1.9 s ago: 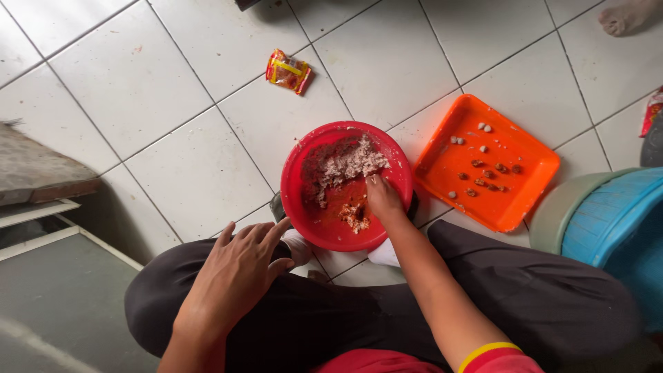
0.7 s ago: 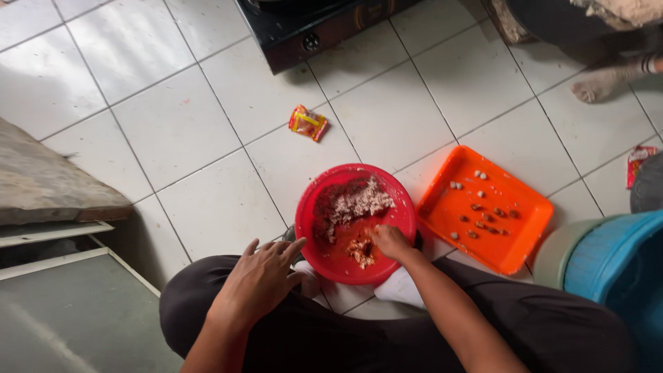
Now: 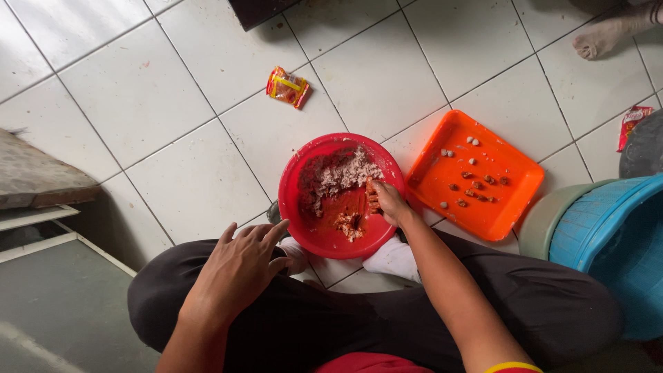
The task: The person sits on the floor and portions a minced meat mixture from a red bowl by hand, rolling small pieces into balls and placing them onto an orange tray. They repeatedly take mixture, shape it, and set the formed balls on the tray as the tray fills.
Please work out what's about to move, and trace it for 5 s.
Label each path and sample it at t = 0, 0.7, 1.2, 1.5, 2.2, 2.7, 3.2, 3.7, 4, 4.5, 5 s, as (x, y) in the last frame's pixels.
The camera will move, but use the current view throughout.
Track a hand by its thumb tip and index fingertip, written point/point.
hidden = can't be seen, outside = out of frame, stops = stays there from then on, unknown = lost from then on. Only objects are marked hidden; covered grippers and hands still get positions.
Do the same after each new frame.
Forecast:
seasoned lump of minced meat: (349, 225) (349, 225) (349, 225) (349, 225) (349, 225) (380, 222) (380, 218) (377, 208) (372, 201) (369, 185) (370, 117)
small seasoned meatball: (373, 193) (453, 161) (472, 177) (491, 187) (518, 170) stops
small seasoned meatball: hidden hidden hidden hidden hidden hidden hidden hidden hidden (379, 172) (386, 126)
left hand: (290, 260)/(287, 215) (311, 260)/(310, 211) (303, 259)/(302, 210) (309, 260)/(306, 213) (326, 266)/(323, 219) (343, 260)/(336, 213) (342, 247)/(333, 201) (326, 244)/(319, 194) (316, 240)/(311, 190) (299, 233)/(295, 181) (291, 233)/(291, 178)
right hand: (368, 179)/(364, 190) (439, 156)/(432, 166) (466, 173)/(456, 182) (487, 178)/(483, 180) (383, 197)/(382, 196) (392, 225)/(390, 224) (385, 220)/(386, 224) (381, 226)/(376, 225) (373, 200)/(382, 205) (363, 200)/(363, 198) (372, 169)/(366, 179)

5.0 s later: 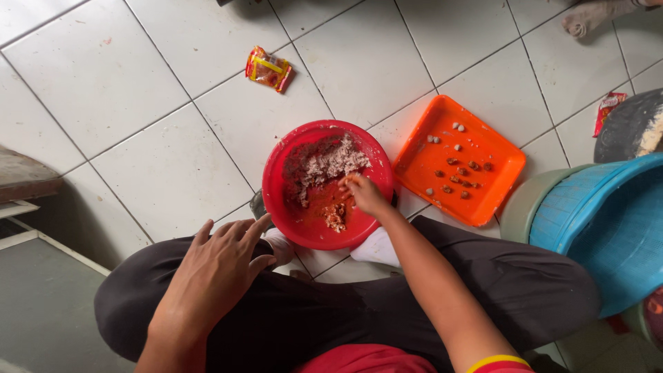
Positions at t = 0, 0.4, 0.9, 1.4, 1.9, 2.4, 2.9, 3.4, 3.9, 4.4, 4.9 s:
orange plastic tray: (459, 161) (459, 161) (459, 161) (459, 161) (452, 160) (447, 135) (420, 127) (408, 136) stops
small seasoned meatball: (347, 183) (417, 167) (436, 183) (383, 152) stops
left hand: (271, 260)/(269, 209) (258, 261)/(255, 213) (242, 256)/(239, 208) (247, 257)/(244, 210) (259, 260)/(253, 214) (249, 269)/(242, 225) (228, 279)/(224, 230) (213, 280)/(210, 232) (200, 301)/(195, 251) (204, 305)/(200, 256) (196, 302)/(192, 251)
right hand: (348, 180)/(344, 188) (426, 154)/(417, 155) (450, 161)/(447, 163) (379, 156)/(378, 161) (427, 188)/(424, 184) (425, 177)/(426, 183) (393, 191)/(423, 184) (416, 173)/(434, 158) (405, 185)/(410, 184) (398, 191)/(399, 191) (382, 161)/(385, 156)

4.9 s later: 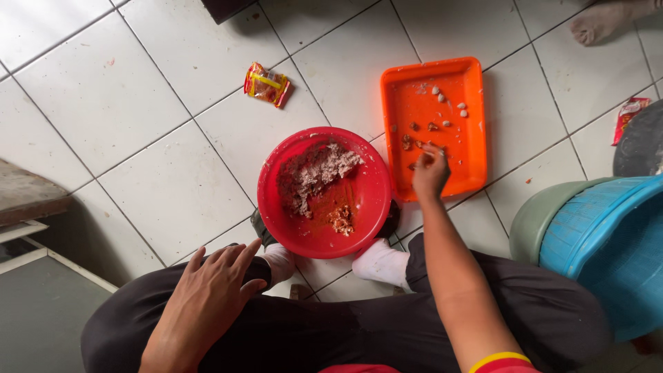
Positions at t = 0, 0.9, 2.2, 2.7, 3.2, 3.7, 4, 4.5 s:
seasoned lump of minced meat: (341, 220) (335, 224) (296, 269) (307, 242) (316, 260) (322, 261) stops
left hand: (263, 283)/(257, 234) (257, 288)/(252, 239) outside (224, 286)/(199, 225) (233, 306)/(217, 250) (236, 304)/(223, 252) stops
right hand: (423, 152)/(426, 147) (337, 221)/(333, 211) (489, 155)/(489, 144) (334, 231)/(330, 223) (360, 231)/(358, 230) (361, 239)/(361, 238) (357, 241)/(357, 239) (353, 245)/(353, 243)

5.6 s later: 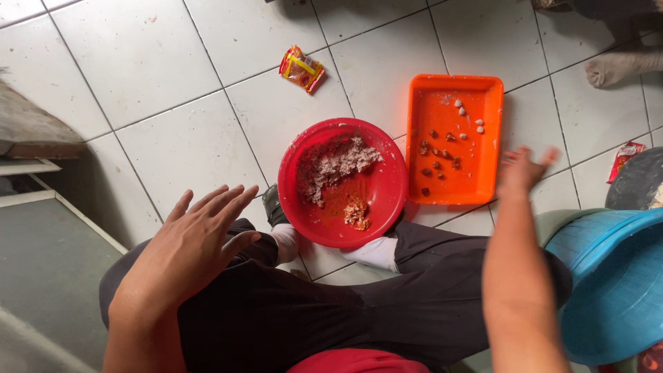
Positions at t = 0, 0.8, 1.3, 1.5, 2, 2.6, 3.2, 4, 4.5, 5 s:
seasoned lump of minced meat: (356, 213) (355, 211) (358, 211) (361, 211) (356, 210) (362, 208) (366, 207) stops
left hand: (255, 236)/(256, 180) (256, 238)/(253, 184) (256, 241)/(253, 184) (257, 241)/(254, 184) (255, 240)/(255, 184) (258, 241)/(256, 184) (268, 242)/(264, 185) (276, 245)/(262, 195) stops
right hand: (524, 148)/(558, 147) (350, 230)/(353, 209) (357, 223)/(354, 205) (357, 222)/(354, 204) (358, 212)/(356, 205) (370, 215)/(369, 217) (371, 205)/(378, 210) (338, 220)/(333, 203) (349, 231)/(348, 230) (379, 221)/(381, 222)

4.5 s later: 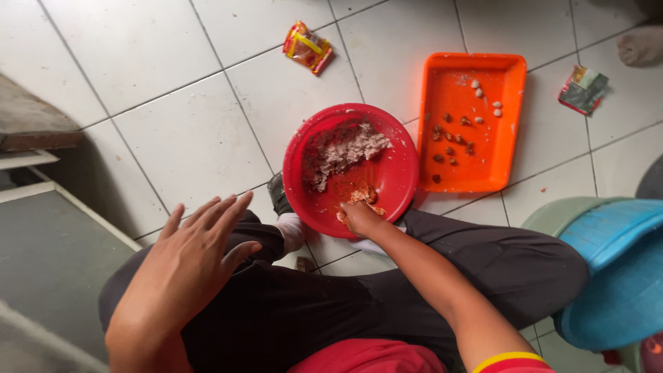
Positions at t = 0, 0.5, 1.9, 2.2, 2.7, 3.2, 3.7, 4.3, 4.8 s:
seasoned lump of minced meat: (359, 202) (363, 198) (354, 186) (366, 193) (365, 193) (372, 199) (372, 199) (358, 198) (352, 198)
right hand: (345, 217)/(344, 216) (377, 207)/(379, 208) (347, 184)/(344, 180) (337, 204)/(333, 194) (343, 188)/(340, 186) (385, 144)/(380, 149) (461, 164)/(454, 159) (360, 209)/(362, 178) (361, 212)/(350, 196)

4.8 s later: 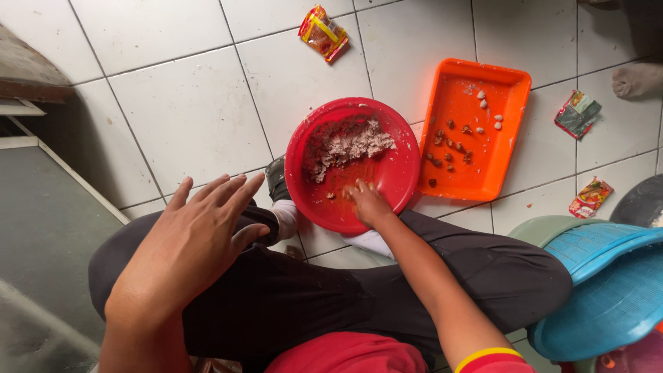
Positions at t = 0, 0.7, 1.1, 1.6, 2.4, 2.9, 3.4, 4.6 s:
seasoned lump of minced meat: (352, 194) (355, 177) (351, 210) (320, 195) (332, 198) (329, 206) (333, 190) (339, 201)
left hand: (265, 231)/(260, 168) (256, 234)/(249, 173) (252, 234)/(245, 172) (250, 233)/(244, 170) (244, 243)/(238, 176) (238, 237)/(238, 173) (236, 240)/(237, 176) (242, 244)/(239, 182)
right hand: (357, 208)/(347, 191) (355, 190)/(352, 178) (349, 218)/(348, 204) (315, 200)/(313, 188) (328, 208)/(326, 196) (334, 211)/(330, 194) (352, 209)/(355, 205) (351, 202)/(350, 199)

